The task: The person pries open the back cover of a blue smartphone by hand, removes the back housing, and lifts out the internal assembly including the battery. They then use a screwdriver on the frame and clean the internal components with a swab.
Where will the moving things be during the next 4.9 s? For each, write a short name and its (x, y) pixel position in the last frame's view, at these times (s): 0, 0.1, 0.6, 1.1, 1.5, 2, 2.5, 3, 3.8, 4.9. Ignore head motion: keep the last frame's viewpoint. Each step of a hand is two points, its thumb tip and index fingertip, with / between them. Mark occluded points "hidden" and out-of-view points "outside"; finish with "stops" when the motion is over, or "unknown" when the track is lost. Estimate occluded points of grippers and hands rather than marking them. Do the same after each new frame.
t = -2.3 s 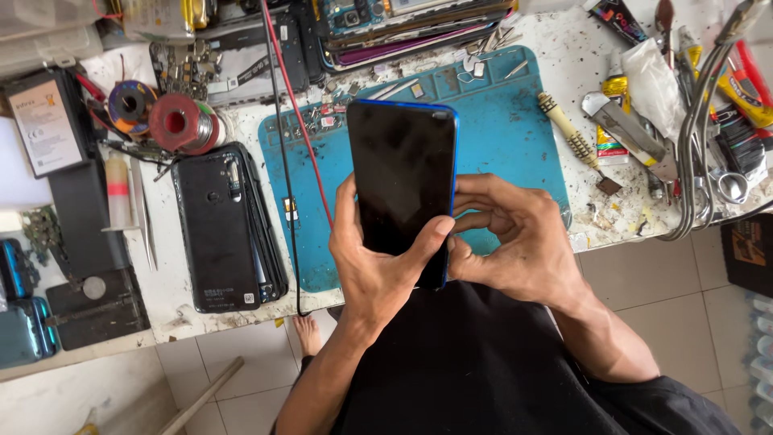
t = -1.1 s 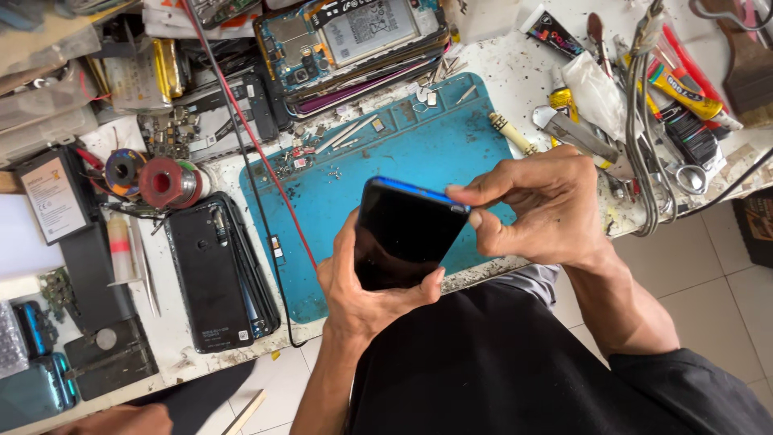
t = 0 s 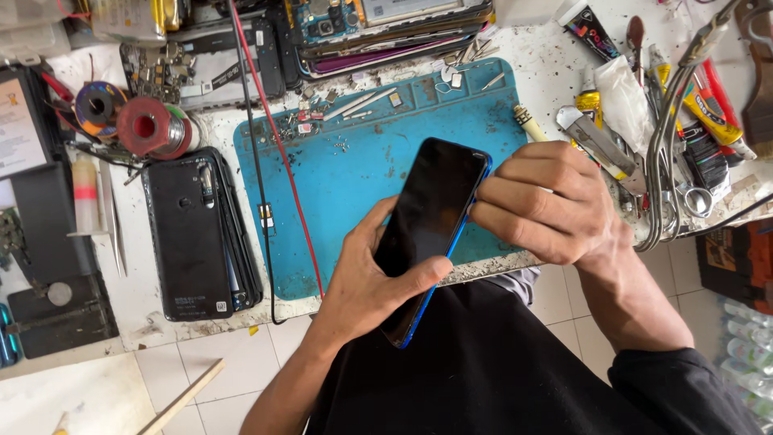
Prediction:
smartphone with black screen: (425, 230) (418, 237) (405, 248) (430, 263) (433, 261) (456, 258) (466, 236) (489, 249) (498, 289) (495, 266)
left hand: (450, 264)/(429, 203) (432, 263)/(421, 207) (419, 275)/(417, 225) (442, 296)/(434, 238) (444, 294)/(433, 233) (460, 278)/(461, 246) (468, 242)/(477, 230) (448, 249)/(534, 270) (432, 294)/(558, 323) (543, 321)/(463, 217)
right hand: (479, 208)/(471, 201) (466, 213)/(456, 208) (446, 218)/(442, 210) (486, 206)/(496, 196) (490, 208)/(499, 188) (517, 209)/(532, 185) (509, 189)/(535, 158) (535, 228)/(554, 164) (572, 216)/(558, 207) (552, 300)/(561, 203)

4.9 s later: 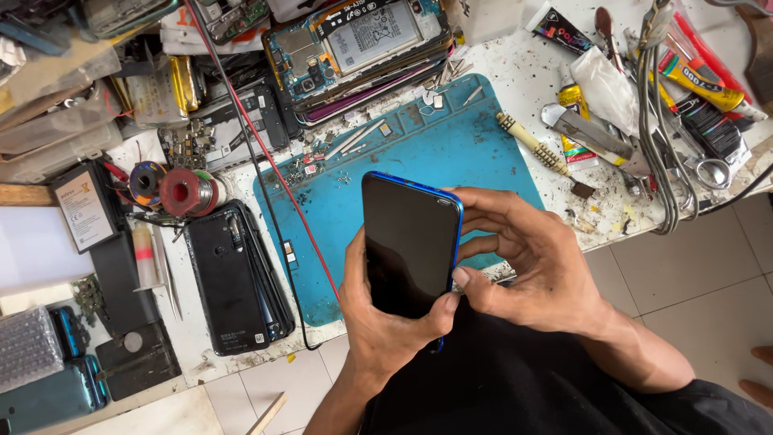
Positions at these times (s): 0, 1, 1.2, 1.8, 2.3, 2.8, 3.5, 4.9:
smartphone with black screen: (408, 254) (426, 262) (428, 265) (437, 285) (443, 280) (454, 284) (447, 300) (403, 198)
left hand: (455, 295)/(386, 216) (474, 298)/(377, 231) (473, 295)/(379, 230) (467, 319)/(391, 247) (458, 303)/(399, 244) (459, 314)/(413, 254) (447, 315)/(427, 261) (459, 236)/(386, 184)
right hand: (461, 277)/(451, 193) (488, 242)/(473, 203) (496, 239)/(483, 215) (522, 279)/(512, 262) (520, 282)/(533, 233) (527, 282)/(531, 240) (513, 292)/(496, 279) (446, 254)/(442, 214)

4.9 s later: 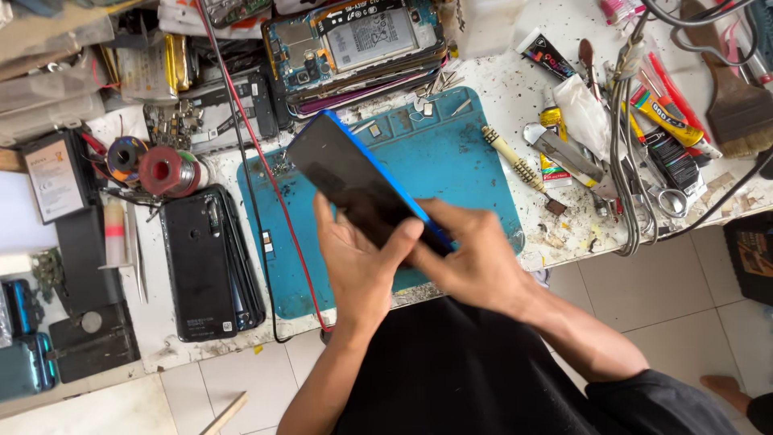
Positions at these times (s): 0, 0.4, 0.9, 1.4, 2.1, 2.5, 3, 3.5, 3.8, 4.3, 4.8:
smartphone with black screen: (368, 187) (353, 200) (327, 202) (318, 210) (340, 219) (342, 220) (355, 226) (370, 236) (376, 245) (387, 244) (414, 241)
left hand: (415, 226)/(354, 173) (382, 217)/(352, 178) (370, 220)/(319, 170) (369, 229)/(309, 183) (378, 258)/(298, 177) (392, 269)/(295, 179) (404, 268)/(319, 185) (412, 276)/(325, 198) (421, 283)/(329, 204) (410, 281)/(342, 194) (400, 281)/(390, 190)
right hand: (404, 245)/(404, 207) (431, 278)/(403, 229) (409, 280)/(393, 234) (403, 283)/(397, 238) (399, 262)/(386, 232) (404, 255)/(389, 220) (401, 230)/(384, 162) (423, 211)/(405, 180) (432, 208)/(419, 190) (457, 210)/(441, 200) (476, 224)/(427, 187)

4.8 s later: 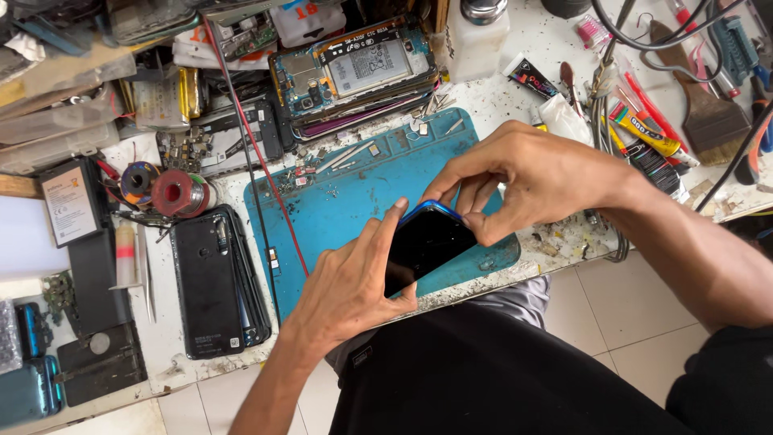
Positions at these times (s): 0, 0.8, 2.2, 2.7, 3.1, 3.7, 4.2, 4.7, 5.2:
smartphone with black screen: (422, 245) (385, 188) (393, 213) (374, 218) (362, 201) (334, 235) (348, 230) (351, 213) (365, 249)
left hand: (409, 286)/(398, 199) (346, 197)/(379, 163) (380, 223)/(391, 196) (369, 232)/(384, 209) (365, 247)/(251, 170) (394, 256)/(317, 232) (406, 255)/(339, 225) (384, 213)/(321, 173) (381, 198)/(359, 158)
right hand: (479, 226)/(432, 193) (456, 179)/(452, 163) (472, 194)/(443, 187) (428, 234)/(404, 197) (411, 236)/(400, 200) (384, 265)/(367, 218) (389, 242)/(372, 226) (396, 243)/(380, 185) (389, 264)/(386, 251)

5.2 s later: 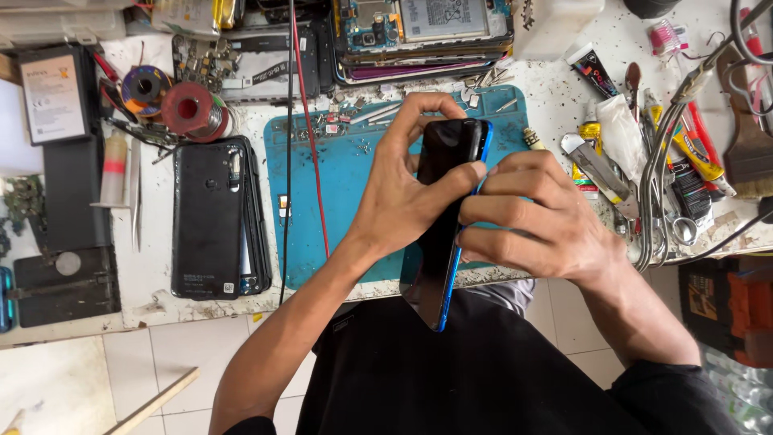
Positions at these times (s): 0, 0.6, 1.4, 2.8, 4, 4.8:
smartphone with black screen: (442, 224) (432, 224) (421, 215) (412, 209) (410, 207) (375, 214)
blue phone back housing: hidden hidden hidden hidden (425, 188) (421, 173)
left hand: (477, 171)/(459, 120) (475, 166)/(461, 130) (455, 155)/(443, 124) (437, 140)/(423, 116) (375, 146)/(351, 115) (327, 157)/(319, 126)
right hand: (460, 245)/(470, 230) (452, 258)/(445, 246) (437, 272)/(430, 261) (436, 287)/(424, 284) (474, 274)/(478, 237) (482, 241)/(478, 202)

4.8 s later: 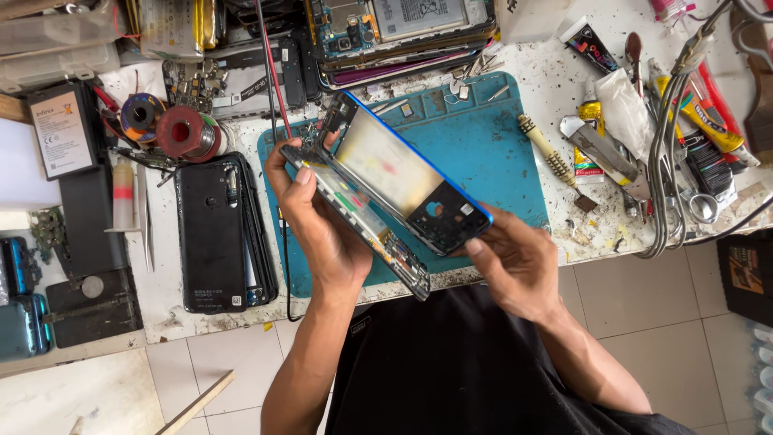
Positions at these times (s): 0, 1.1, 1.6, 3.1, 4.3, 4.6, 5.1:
smartphone with black screen: (358, 222) (316, 289) (314, 295) (327, 290) (289, 279) (343, 270) (433, 252)
blue phone back housing: (405, 175) (446, 174) (471, 157) (196, 234) (209, 238) stops
left hand: (300, 171)/(293, 139) (267, 230)/(290, 183) (269, 236)/(291, 194) (291, 231)/(341, 205) (218, 236)/(257, 189) (315, 331)/(237, 262) (356, 329)/(320, 247)
right hand: (473, 240)/(466, 200) (522, 174)/(534, 128) (542, 157)/(555, 110) (166, 180)/(97, 158) (313, 268)/(312, 171) (468, 289)/(456, 198) (452, 234)/(512, 115)

